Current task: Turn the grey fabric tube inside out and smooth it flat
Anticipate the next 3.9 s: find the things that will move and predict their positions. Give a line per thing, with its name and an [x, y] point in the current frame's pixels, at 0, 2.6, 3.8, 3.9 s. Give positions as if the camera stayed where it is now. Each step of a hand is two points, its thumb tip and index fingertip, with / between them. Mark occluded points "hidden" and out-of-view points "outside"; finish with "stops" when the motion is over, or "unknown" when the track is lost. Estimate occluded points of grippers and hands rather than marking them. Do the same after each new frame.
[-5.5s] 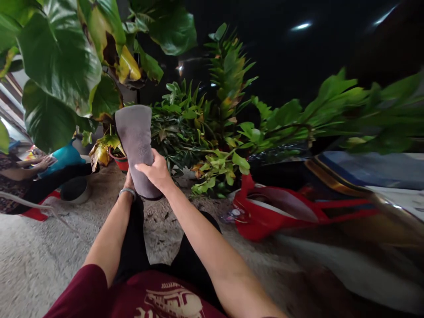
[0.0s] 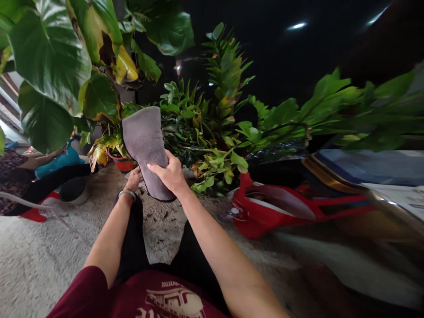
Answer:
grey fabric cloth: [148, 152] [157, 233] [149, 212] [147, 210]
left hand: [147, 173]/[148, 169] [142, 175]/[141, 166] [151, 204]/[146, 195] [150, 204]/[144, 194]
right hand: [150, 167]/[153, 159] [151, 229]/[152, 222] [170, 173]/[171, 178] [173, 166]/[177, 168]

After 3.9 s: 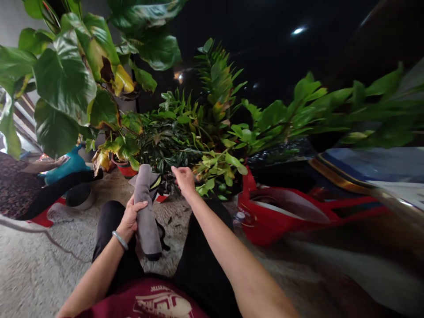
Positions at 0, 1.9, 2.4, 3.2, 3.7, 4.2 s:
grey fabric cloth: [146, 212] [155, 165] [160, 174] [141, 165] [127, 155] [119, 156]
left hand: [148, 205]/[144, 197] [155, 172]/[156, 154] [161, 180]/[165, 162] [142, 177]/[142, 161] [129, 168]/[125, 154] [124, 167]/[115, 154]
right hand: [171, 169]/[175, 172] [175, 180]/[174, 181] [175, 180]/[174, 180] [175, 183]/[172, 180] stops

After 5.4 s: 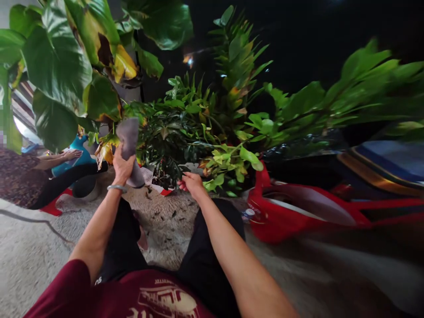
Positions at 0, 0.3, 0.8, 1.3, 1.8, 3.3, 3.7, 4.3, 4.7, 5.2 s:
grey fabric cloth: [129, 148] [145, 195] [145, 193] [152, 187] hidden [173, 141] [160, 173] [133, 142] [144, 196] [143, 194]
left hand: [134, 157]/[124, 145] [145, 192]/[141, 185] [146, 188]/[142, 181] [153, 187]/[151, 173] unknown
right hand: [179, 177]/[176, 176] [182, 177]/[181, 176] [185, 172]/[188, 174] [189, 168]/[193, 172] [183, 176]/[181, 173] [182, 178]/[183, 176] [181, 178]/[181, 175] stops

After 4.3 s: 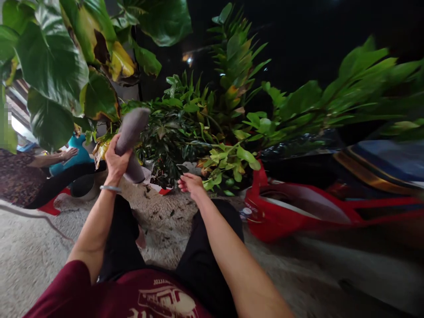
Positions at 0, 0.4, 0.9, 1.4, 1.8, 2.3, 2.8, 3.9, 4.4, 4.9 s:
grey fabric cloth: [131, 141] [142, 195] [141, 193] [138, 182] [125, 150] [132, 158] [151, 174] [164, 174] [162, 180] [158, 185]
left hand: [132, 153]/[125, 139] [141, 194]/[140, 181] [142, 189]/[142, 178] [140, 179]/[138, 169] [128, 159]/[121, 148] [134, 165]/[127, 155] [149, 180]/[144, 166] [160, 178]/[165, 161] [159, 182]/[163, 167] [157, 187]/[162, 172]

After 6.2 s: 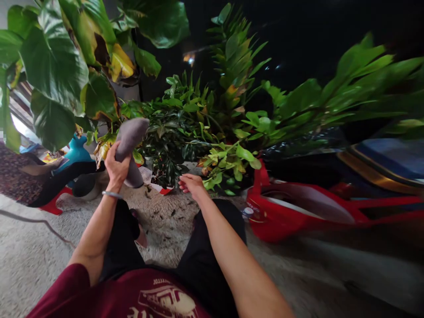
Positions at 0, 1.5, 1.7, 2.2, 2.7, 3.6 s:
grey fabric cloth: [129, 148] [146, 191] [128, 147] [149, 153] [162, 176] [144, 188]
left hand: [129, 155]/[122, 143] [145, 191]/[148, 178] [129, 154]/[122, 143] [147, 160]/[143, 146] [157, 178]/[165, 163] [146, 188]/[146, 178]

